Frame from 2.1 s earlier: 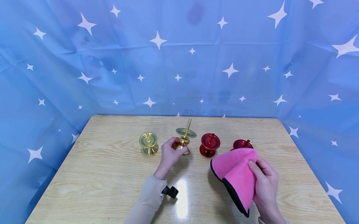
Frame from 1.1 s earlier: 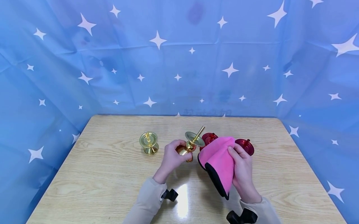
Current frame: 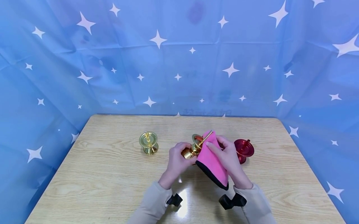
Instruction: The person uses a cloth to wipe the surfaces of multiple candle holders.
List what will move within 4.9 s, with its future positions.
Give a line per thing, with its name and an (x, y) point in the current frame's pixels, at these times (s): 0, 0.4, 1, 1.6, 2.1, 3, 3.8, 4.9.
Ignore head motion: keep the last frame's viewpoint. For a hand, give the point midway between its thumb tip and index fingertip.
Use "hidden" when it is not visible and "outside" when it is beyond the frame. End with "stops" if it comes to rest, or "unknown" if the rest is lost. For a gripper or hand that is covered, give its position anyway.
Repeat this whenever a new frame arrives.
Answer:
gold candle holder: (196, 147) (197, 148) (197, 148) (196, 142) (203, 142) (200, 149) (199, 149) (198, 150)
pink cloth with black trim: (213, 160) (212, 161) (218, 156) (204, 162) (206, 163) (219, 162) (224, 163) (223, 162)
right hand: (213, 140) (212, 141) (228, 136) (219, 142) (218, 142) (228, 140) (220, 148) (223, 146)

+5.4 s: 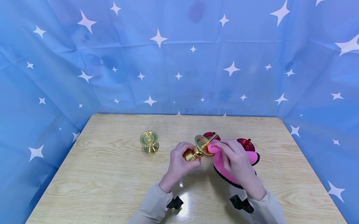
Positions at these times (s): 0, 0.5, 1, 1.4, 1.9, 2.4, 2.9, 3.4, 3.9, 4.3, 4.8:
gold candle holder: (199, 150) (199, 151) (201, 158) (199, 152) (199, 152) (202, 153) (200, 152) (199, 154) (200, 159) (201, 155) (200, 147)
pink cloth with black trim: (224, 164) (224, 168) (224, 164) (225, 176) (216, 175) (216, 173) (216, 178) (226, 177) (229, 170) (224, 165) (209, 174)
left hand: (202, 155) (202, 157) (204, 163) (201, 158) (201, 155) (202, 155) (200, 154) (200, 157) (201, 162) (204, 159) (203, 152)
right hand: (222, 146) (222, 150) (223, 148) (223, 154) (214, 151) (218, 151) (216, 154) (219, 157) (222, 152) (225, 145) (214, 149)

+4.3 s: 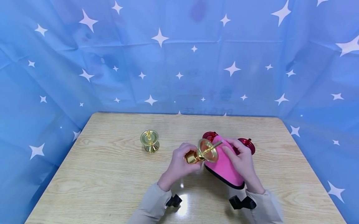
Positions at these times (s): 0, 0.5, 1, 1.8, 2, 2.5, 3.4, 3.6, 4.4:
gold candle holder: (201, 154) (201, 146) (195, 141) (193, 138) (193, 138) (194, 141) (197, 141) (197, 141) (199, 136)
pink cloth with black trim: (225, 164) (209, 173) (208, 173) (206, 183) (203, 181) (215, 169) (212, 170) (209, 172) (209, 172)
left hand: (204, 159) (203, 151) (199, 146) (199, 144) (199, 143) (200, 147) (202, 147) stops
right hand: (226, 144) (215, 149) (216, 151) (207, 159) (207, 158) (220, 147) (214, 144) (211, 149) (212, 150)

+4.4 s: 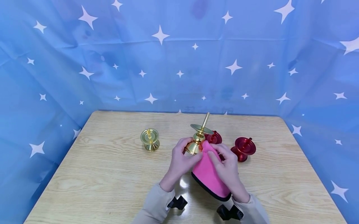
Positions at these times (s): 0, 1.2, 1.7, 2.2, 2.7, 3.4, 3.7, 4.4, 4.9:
gold candle holder: (199, 136) (206, 134) (208, 136) (203, 133) (203, 133) (196, 133) (194, 133) (184, 140) (182, 136)
pink cloth with black trim: (210, 172) (211, 173) (213, 167) (211, 172) (210, 173) (221, 171) (223, 171) (223, 171) (232, 169)
left hand: (204, 147) (199, 145) (199, 147) (196, 144) (195, 144) (192, 142) (192, 143) (194, 144) (190, 142)
right hand: (213, 149) (215, 150) (218, 145) (215, 147) (211, 148) (226, 148) (228, 147) (230, 147) (242, 147)

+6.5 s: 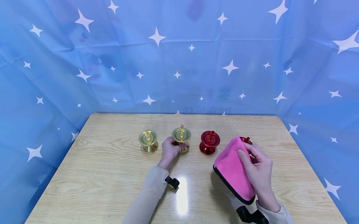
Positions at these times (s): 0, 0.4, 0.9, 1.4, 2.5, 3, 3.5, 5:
left hand: (188, 143) (187, 144) (186, 144) (185, 145) (160, 154) (153, 149) (154, 147) (151, 143)

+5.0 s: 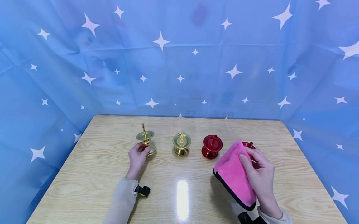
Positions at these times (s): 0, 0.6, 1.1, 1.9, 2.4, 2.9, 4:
gold candle holder: (146, 141) (150, 141) (151, 144) (170, 150) (182, 155) (189, 155) (197, 155)
pink cloth with black trim: (235, 175) (232, 173) (228, 172) (214, 168) (208, 163) (212, 161) (210, 167)
left hand: (153, 146) (156, 148) (157, 150) (174, 156) (186, 158) (192, 160) (200, 160)
right hand: (246, 152) (244, 151) (241, 150) (226, 150) (221, 148) (225, 143) (215, 146)

